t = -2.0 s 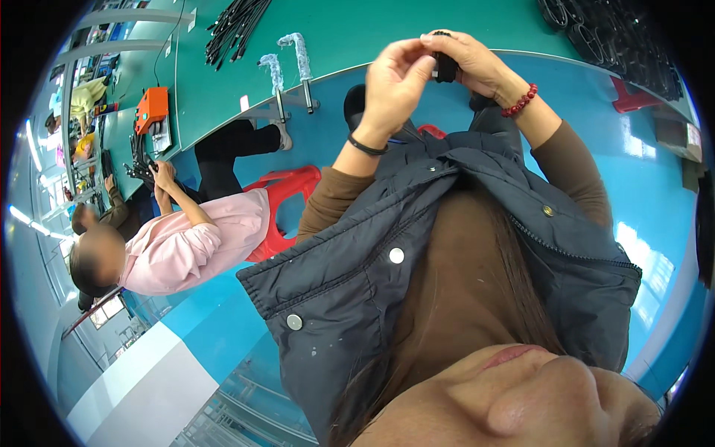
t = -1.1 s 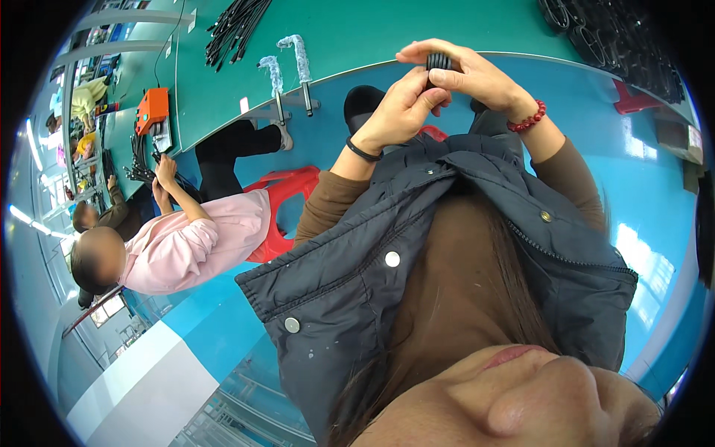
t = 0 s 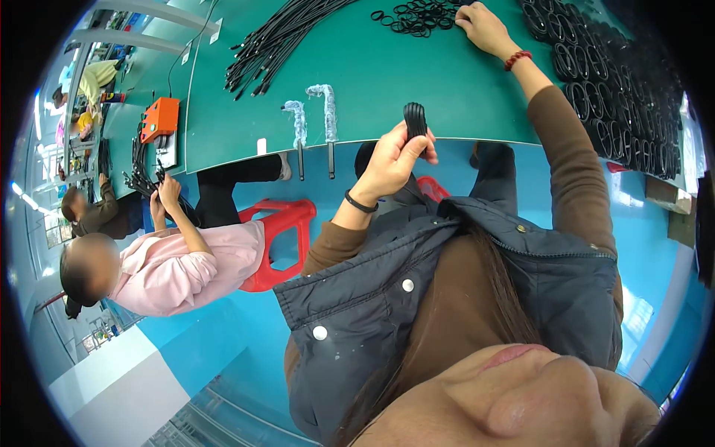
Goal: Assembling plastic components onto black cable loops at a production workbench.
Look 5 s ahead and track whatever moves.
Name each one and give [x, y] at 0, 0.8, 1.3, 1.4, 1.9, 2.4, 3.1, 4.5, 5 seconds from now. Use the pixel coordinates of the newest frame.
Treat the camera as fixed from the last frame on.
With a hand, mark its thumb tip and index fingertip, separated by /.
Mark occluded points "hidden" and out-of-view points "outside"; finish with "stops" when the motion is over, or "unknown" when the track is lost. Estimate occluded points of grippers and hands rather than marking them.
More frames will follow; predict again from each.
black cable: [416, 125] [434, 88] [419, 94] [417, 96] [441, 105] [454, 128] [478, 125] [480, 145] [500, 148]
black rubber band: hidden [443, 123] [438, 127] [440, 139] [495, 106] [454, 138] [477, 123] hidden hidden
left hand: [424, 139]/[431, 141] [442, 92]/[445, 99] [429, 100]/[432, 106] [428, 103]/[432, 110] [446, 122]/[446, 127] [454, 149]/[460, 159] [461, 131]/[469, 125] [484, 166]/[477, 142] [496, 173]/[491, 153]
right hand: [454, 21]/[455, 17] [452, 126]/[451, 127] [441, 134]/[439, 135] [444, 144]/[442, 147] [495, 157]/[482, 116] [470, 153]/[451, 128] [477, 110]/[464, 104] [478, 126]/[470, 128] [501, 136]/[491, 130]

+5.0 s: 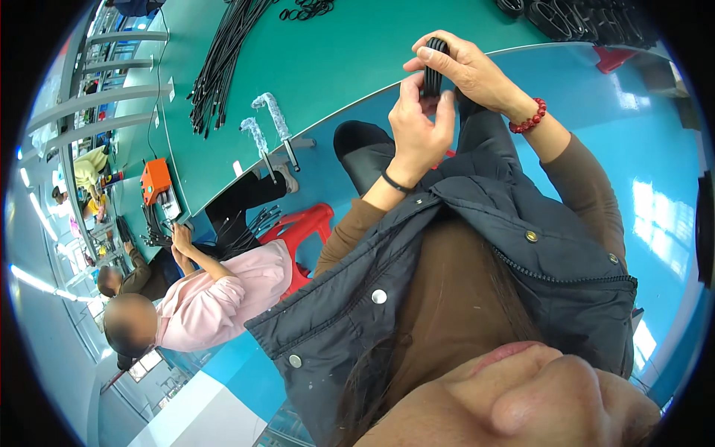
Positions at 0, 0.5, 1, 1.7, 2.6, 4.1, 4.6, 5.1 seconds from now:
black cable: hidden hidden hidden hidden hidden hidden outside [569, 59]
left hand: [443, 97]/[429, 79] [447, 90]/[435, 75] [370, 75]/[365, 68] [345, 64]/[340, 53] outside unknown
right hand: [422, 56]/[416, 58] [431, 57]/[420, 43] outside unknown

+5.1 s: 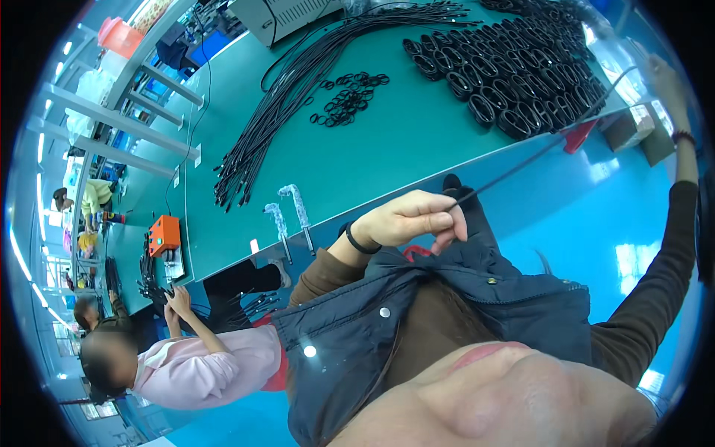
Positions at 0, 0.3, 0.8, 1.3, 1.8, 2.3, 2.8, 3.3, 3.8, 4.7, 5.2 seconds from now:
black cable: [536, 156] [511, 173] [408, 217] [416, 204] [391, 212] [388, 216] [409, 226] [394, 204] [373, 195] [409, 205] [411, 197]
left hand: [456, 221]/[462, 238] [439, 223]/[459, 245] [351, 220]/[396, 230] [412, 210]/[437, 206] [378, 190]/[401, 175] [388, 206]/[414, 193] [411, 218]/[434, 205] [400, 200]/[402, 179] [372, 187]/[381, 165] [421, 216]/[429, 205] [417, 213]/[421, 203]
right hand: [630, 49]/[633, 49] [565, 156]/[565, 131] [430, 215]/[432, 211] [423, 194]/[424, 194] [432, 237]/[433, 236] [428, 217]/[426, 223] [421, 199]/[423, 203] [431, 209]/[428, 208] [437, 236]/[434, 233] [404, 212]/[399, 213] [405, 199]/[399, 194]

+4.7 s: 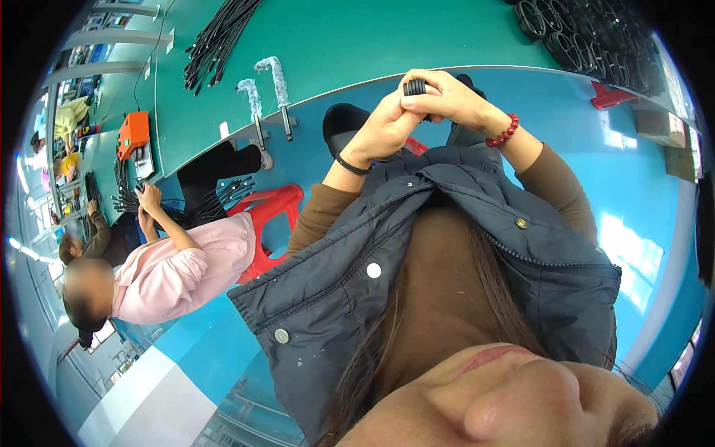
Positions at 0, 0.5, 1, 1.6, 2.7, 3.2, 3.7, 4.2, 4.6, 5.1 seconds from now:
black cable: [416, 93] [419, 82] [428, 87] [374, 60] outside [409, 40] [370, 39] [399, 51] [399, 51] outside
black rubber band: hidden hidden hidden hidden [398, 36] [403, 40] [370, 42] [398, 54] [397, 52] hidden
left hand: [429, 108]/[442, 98] [425, 103]/[432, 93] [435, 110]/[443, 110] [387, 74]/[396, 82] [381, 1]/[385, 8] [406, 52]/[409, 61] [383, 51]/[391, 60] [391, 59]/[402, 61] [394, 63]/[395, 59] [407, 68]/[398, 47]
right hand: [408, 99]/[400, 100] [412, 84]/[404, 77] [411, 86]/[398, 79] outside [413, 31]/[399, 29] [420, 33]/[381, 13] [427, 24]/[416, 23] [394, 44]/[384, 36] [394, 42]/[385, 35] outside

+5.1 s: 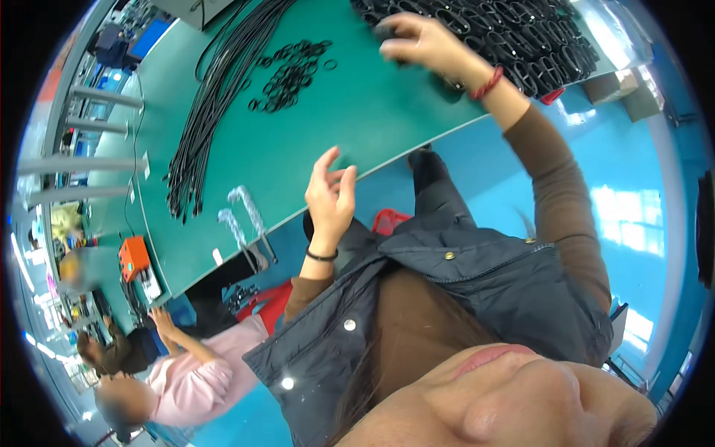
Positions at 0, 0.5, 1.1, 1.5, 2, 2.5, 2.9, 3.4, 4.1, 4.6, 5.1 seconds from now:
black cable: hidden hidden hidden hidden [161, 51] [437, 107] [422, 168] [384, 199] [357, 216] [305, 202] [354, 212]
left hand: [355, 174]/[342, 154] [278, 153]/[278, 146] [225, 39]/[223, 37] [199, 1]/[193, 3] [150, 118]/[148, 119] [378, 192]/[388, 209] [387, 269]/[420, 274] [380, 229]/[405, 203] [347, 203]/[353, 166] [250, 178]/[277, 148] [353, 218]/[380, 190]
right hand: [386, 49]/[382, 34] outside outside outside unknown

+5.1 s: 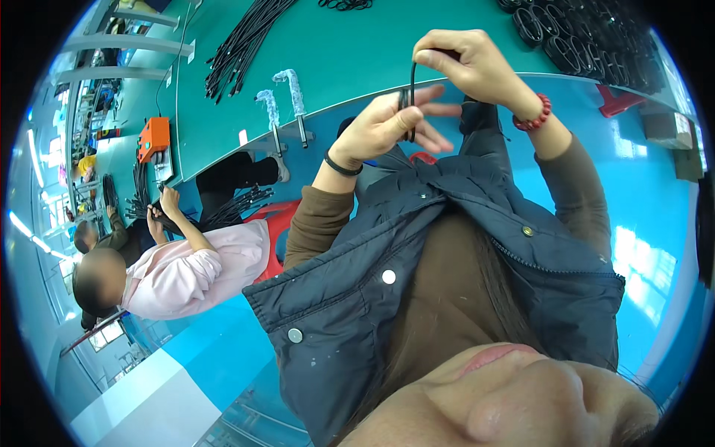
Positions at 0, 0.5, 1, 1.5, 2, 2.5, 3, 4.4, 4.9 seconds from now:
black cable: [410, 101] [383, 92] [361, 86] [401, 110] [370, 79] [408, 91] [425, 80] [357, 44] [371, 41]
black rubber band: hidden hidden hidden hidden hidden hidden hidden [395, 18] [403, 50]
left hand: [409, 100]/[440, 90] [379, 74]/[396, 54] [359, 67]/[383, 45] [411, 104]/[432, 84] [376, 72]/[381, 47] [424, 101]/[437, 97] [425, 94]/[428, 83] [374, 49]/[383, 54] [366, 40]/[382, 47]
right hand: [427, 59]/[422, 60] [443, 113]/[437, 109] [442, 137]/[439, 138] [422, 77]/[415, 73] [450, 120]/[439, 113] [411, 80]/[398, 92] [405, 79]/[400, 84] [400, 14]/[401, 16] [415, 42]/[408, 48]

